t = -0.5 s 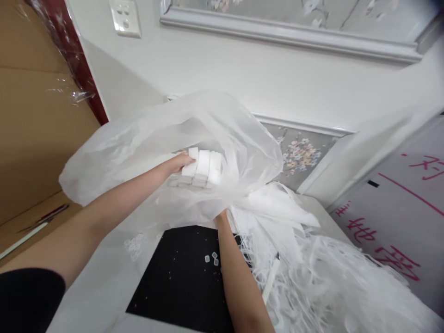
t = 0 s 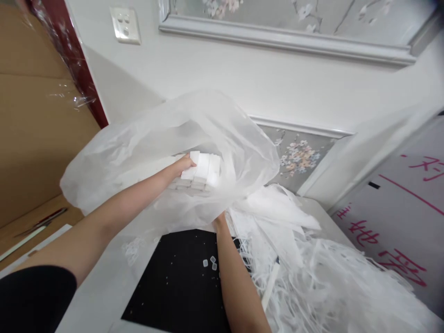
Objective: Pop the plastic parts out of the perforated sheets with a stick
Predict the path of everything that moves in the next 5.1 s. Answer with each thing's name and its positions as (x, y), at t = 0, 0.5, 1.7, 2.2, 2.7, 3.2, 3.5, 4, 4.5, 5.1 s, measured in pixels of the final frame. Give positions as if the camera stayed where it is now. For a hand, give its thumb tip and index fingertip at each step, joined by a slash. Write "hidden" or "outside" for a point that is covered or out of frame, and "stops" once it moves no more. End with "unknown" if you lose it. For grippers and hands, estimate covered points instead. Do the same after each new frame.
large translucent plastic bag: (175, 161) (179, 163) (167, 168) stops
white stick tool with dark tip: (271, 284) (271, 284) (271, 284) (266, 300) (332, 262) (369, 268) (373, 288) (262, 264) (261, 262) (260, 281)
stack of perforated white plastic sheets: (283, 209) (283, 209) (283, 209) (283, 209) (280, 207) (309, 181) (397, 182) (194, 327) (191, 327) (188, 317)
left hand: (199, 164)/(199, 156) (186, 159)/(186, 155) (149, 241)/(155, 237) (261, 216)/(261, 203) (265, 206)/(262, 199) (324, 140)/(321, 133) (431, 107)/(395, 103) (182, 264)/(184, 253) (173, 308)/(206, 311) (153, 300)/(163, 306)

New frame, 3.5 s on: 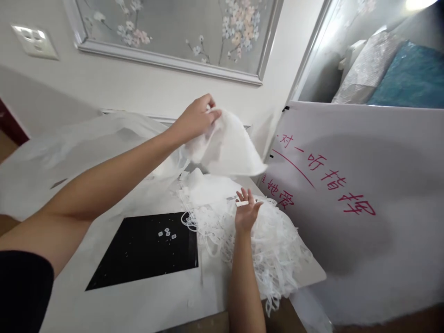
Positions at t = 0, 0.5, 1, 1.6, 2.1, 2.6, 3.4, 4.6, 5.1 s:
white stick tool with dark tip: (243, 203) (195, 215) (195, 216) (189, 222) (164, 263) (210, 243) (191, 275) (138, 219) (142, 220)
stack of perforated white plastic sheets: (223, 146) (150, 269) (147, 267) (144, 264) (115, 280) (53, 316) (141, 291) (137, 274) (142, 274)
left hand: (218, 115)/(216, 113) (137, 237)/(139, 231) (132, 266)/(159, 257) (114, 268)/(124, 270) (88, 276)/(110, 264) (9, 217)/(40, 199) (159, 228)/(160, 220) (121, 221)/(127, 211) (123, 225)/(129, 220)
right hand: (257, 200)/(247, 189) (190, 211)/(201, 195) (193, 210)/(203, 196) (190, 227)/(189, 203) (159, 260)/(153, 256) (190, 215)/(193, 215) (189, 272)/(197, 253) (133, 218)/(136, 217) (133, 220)/(134, 218)

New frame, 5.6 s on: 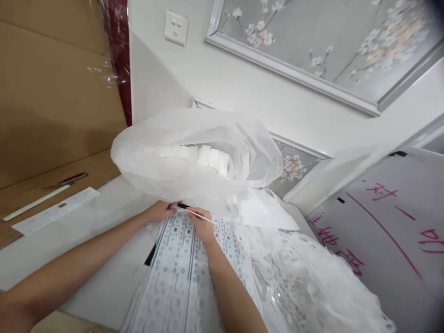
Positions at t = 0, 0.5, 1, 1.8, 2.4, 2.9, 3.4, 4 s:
large translucent plastic bag: (196, 155) (196, 155) (196, 155) (196, 155) (196, 155) (195, 145) (194, 134) (199, 137)
white stick tool with dark tip: (198, 215) (196, 217) (197, 219) (189, 231) (207, 212) (209, 211) stops
stack of perforated white plastic sheets: (187, 273) (187, 289) (188, 291) (189, 291) (189, 284) stops
left hand: (177, 209)/(183, 205) (176, 210)/(175, 212) (176, 211)/(178, 211) (176, 210)/(176, 213) (178, 210)/(179, 203) (183, 163)/(181, 171) (192, 148)/(185, 155) (191, 156)/(186, 160)
right hand: (188, 212)/(188, 209) (184, 215)/(184, 211) (183, 216)/(184, 211) (180, 218)/(179, 216) (200, 205)/(199, 205) stops

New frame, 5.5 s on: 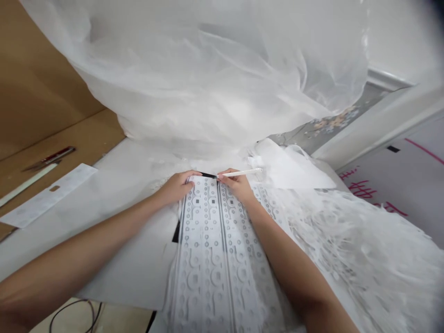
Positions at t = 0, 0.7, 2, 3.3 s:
white stick tool with dark tip: (239, 173) (234, 174) (225, 186) (218, 218)
left hand: (193, 183)/(202, 175) (193, 183)/(201, 176) (196, 189)/(205, 176) (198, 202)/(208, 172)
right hand: (218, 175)/(218, 176) (217, 177)/(215, 178) (210, 190)/(208, 190) (206, 204)/(200, 200)

